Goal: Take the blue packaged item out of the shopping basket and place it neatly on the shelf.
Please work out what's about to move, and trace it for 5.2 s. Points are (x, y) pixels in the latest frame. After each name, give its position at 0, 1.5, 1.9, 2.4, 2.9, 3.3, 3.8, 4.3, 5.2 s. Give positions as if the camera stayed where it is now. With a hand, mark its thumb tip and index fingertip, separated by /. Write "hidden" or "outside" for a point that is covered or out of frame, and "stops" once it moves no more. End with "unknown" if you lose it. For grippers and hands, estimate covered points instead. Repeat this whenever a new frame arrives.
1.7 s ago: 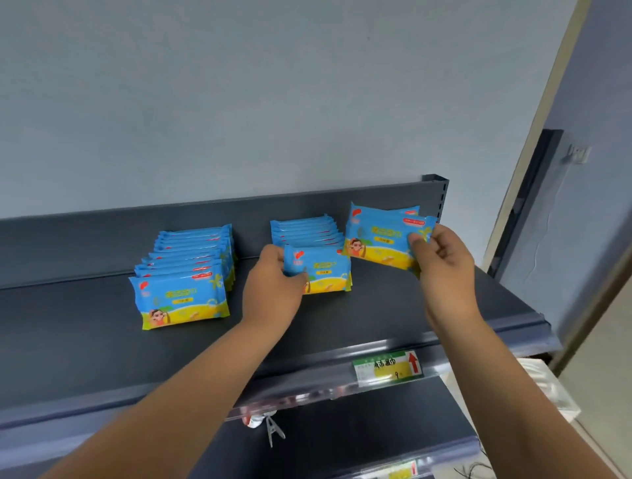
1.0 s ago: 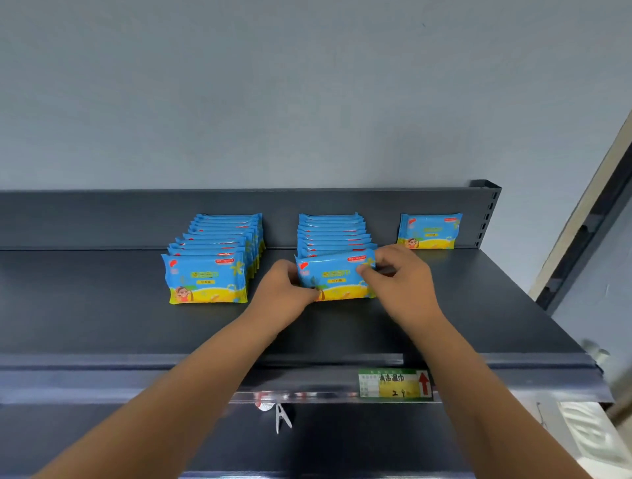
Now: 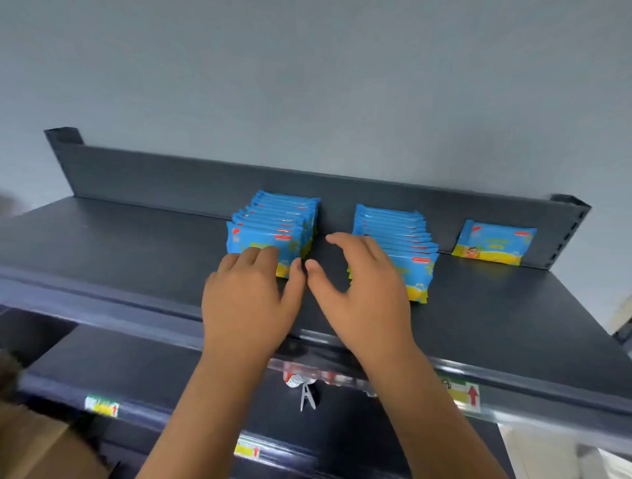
blue and yellow wipes pack: hidden outside outside outside outside outside outside (71, 291) (485, 273)
blue and yellow wipes pack: hidden outside outside outside outside outside outside (121, 318) (586, 303)
left hand: (292, 262)/(274, 265) outside outside outside outside outside outside (39, 293)/(29, 274) (487, 262)/(482, 249)
right hand: (313, 261)/(329, 240) outside outside outside outside outside outside (172, 303)/(176, 290) outside

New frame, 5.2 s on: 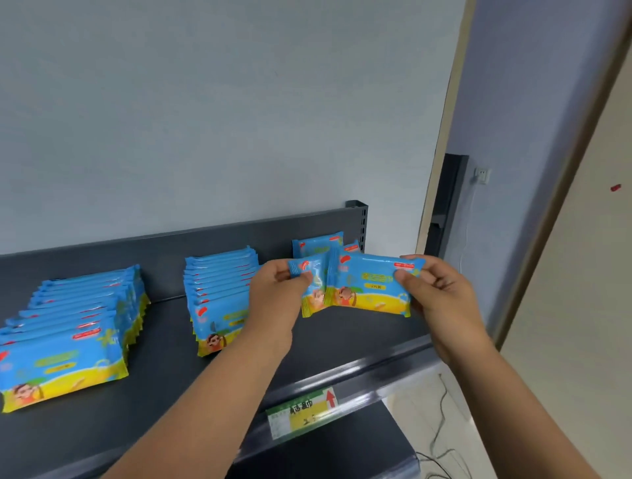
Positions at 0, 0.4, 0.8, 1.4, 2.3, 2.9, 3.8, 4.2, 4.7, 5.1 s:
blue and yellow wipes pack: (314, 283) (324, 263) (318, 256) (321, 238) hidden hidden hidden hidden hidden hidden
blue and yellow wipes pack: (375, 283) (376, 260) (363, 250) (323, 259) (334, 251) stops
left hand: (309, 275)/(303, 265) (313, 260)/(310, 253) (306, 250)/(306, 243) (301, 269)/(294, 252) (284, 252)/(261, 246) outside unknown
right hand: (400, 274)/(401, 264) (398, 245)/(398, 238) (381, 236)/(381, 227) (343, 242)/(346, 231) (300, 243)/(294, 227) outside unknown

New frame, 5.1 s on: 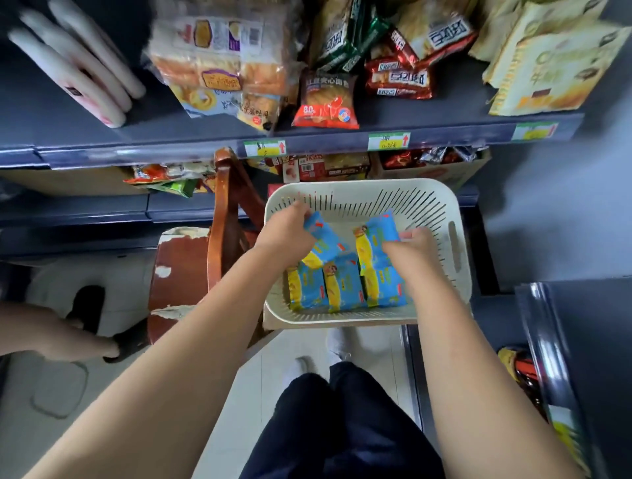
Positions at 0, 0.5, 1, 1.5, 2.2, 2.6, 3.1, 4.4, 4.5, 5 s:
blue and yellow wipes pack: (320, 240) (430, 261) hidden hidden hidden hidden hidden hidden hidden hidden
blue and yellow wipes pack: (377, 244) (569, 269) hidden hidden hidden hidden hidden hidden hidden hidden
left hand: (311, 231)/(306, 221) (386, 230)/(399, 201) unknown
right hand: (387, 247)/(392, 244) outside unknown

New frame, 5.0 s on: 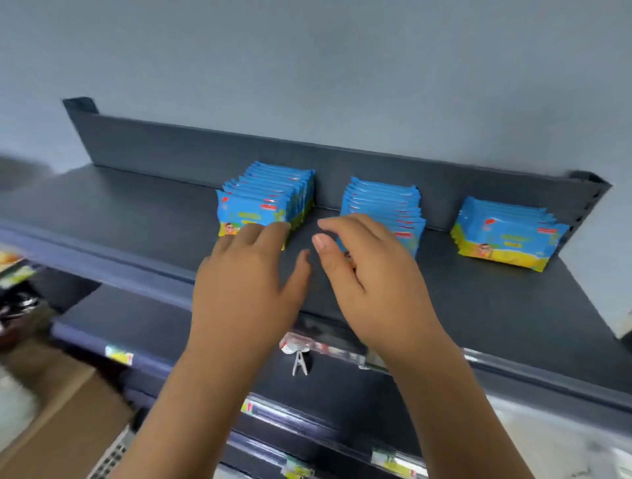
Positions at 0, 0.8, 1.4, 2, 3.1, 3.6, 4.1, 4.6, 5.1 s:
blue and yellow wipes pack: hidden hidden outside outside outside outside outside (279, 369) (536, 382)
blue and yellow wipes pack: hidden hidden outside outside outside outside (21, 324) (429, 451) outside
left hand: (306, 255)/(286, 234) outside outside outside outside outside outside (237, 368)/(250, 344) (499, 377)/(492, 371)
right hand: (324, 235)/(320, 228) outside outside outside outside outside (30, 329)/(19, 309) outside/(484, 475) outside

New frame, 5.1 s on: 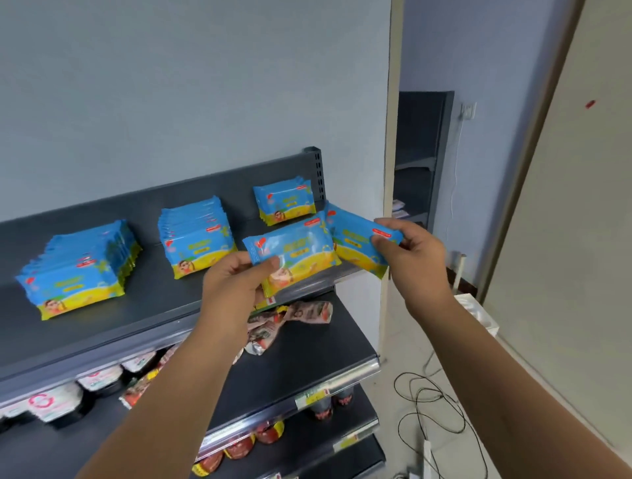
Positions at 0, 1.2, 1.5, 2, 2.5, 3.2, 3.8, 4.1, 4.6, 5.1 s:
blue and yellow wipes pack: (293, 254) (281, 200) (277, 199) (285, 190) hidden hidden hidden hidden hidden hidden
blue and yellow wipes pack: (361, 240) (312, 209) (300, 209) (292, 209) stops
left hand: (277, 262)/(271, 261) (275, 208)/(269, 208) (268, 208)/(269, 206) (279, 209)/(277, 198) (281, 212)/(278, 204) (281, 214)/(254, 210) outside outside outside outside
right hand: (379, 236)/(378, 222) (319, 198)/(315, 190) (311, 196)/(306, 190) (304, 193)/(315, 176) (304, 201)/(306, 191) (282, 200)/(279, 192) outside outside outside outside

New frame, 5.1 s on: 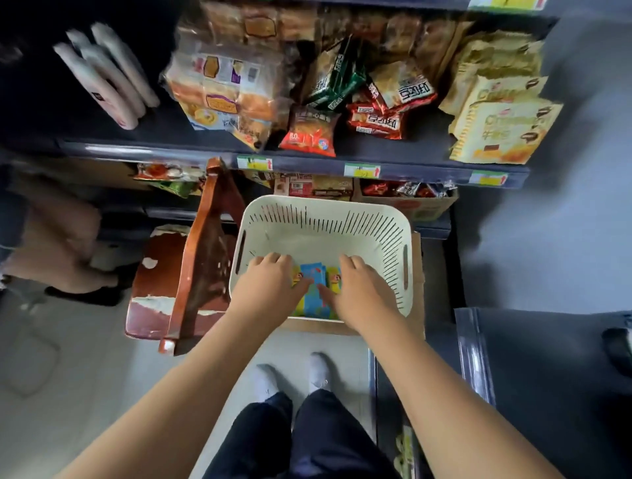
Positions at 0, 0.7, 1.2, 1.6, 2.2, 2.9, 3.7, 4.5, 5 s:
blue and yellow wipes pack: hidden (280, 293) (277, 281) (300, 232) (448, 326) hidden hidden hidden hidden
blue and yellow wipes pack: (312, 289) (295, 280) (310, 266) (360, 227) outside hidden hidden hidden hidden
left hand: (310, 276)/(288, 271) (277, 276)/(280, 264) (275, 271)/(277, 267) (293, 234)/(286, 231) (401, 293)/(436, 263) unknown
right hand: (318, 284)/(342, 265) (304, 276)/(311, 270) (328, 280)/(331, 265) (365, 243)/(384, 232) outside unknown

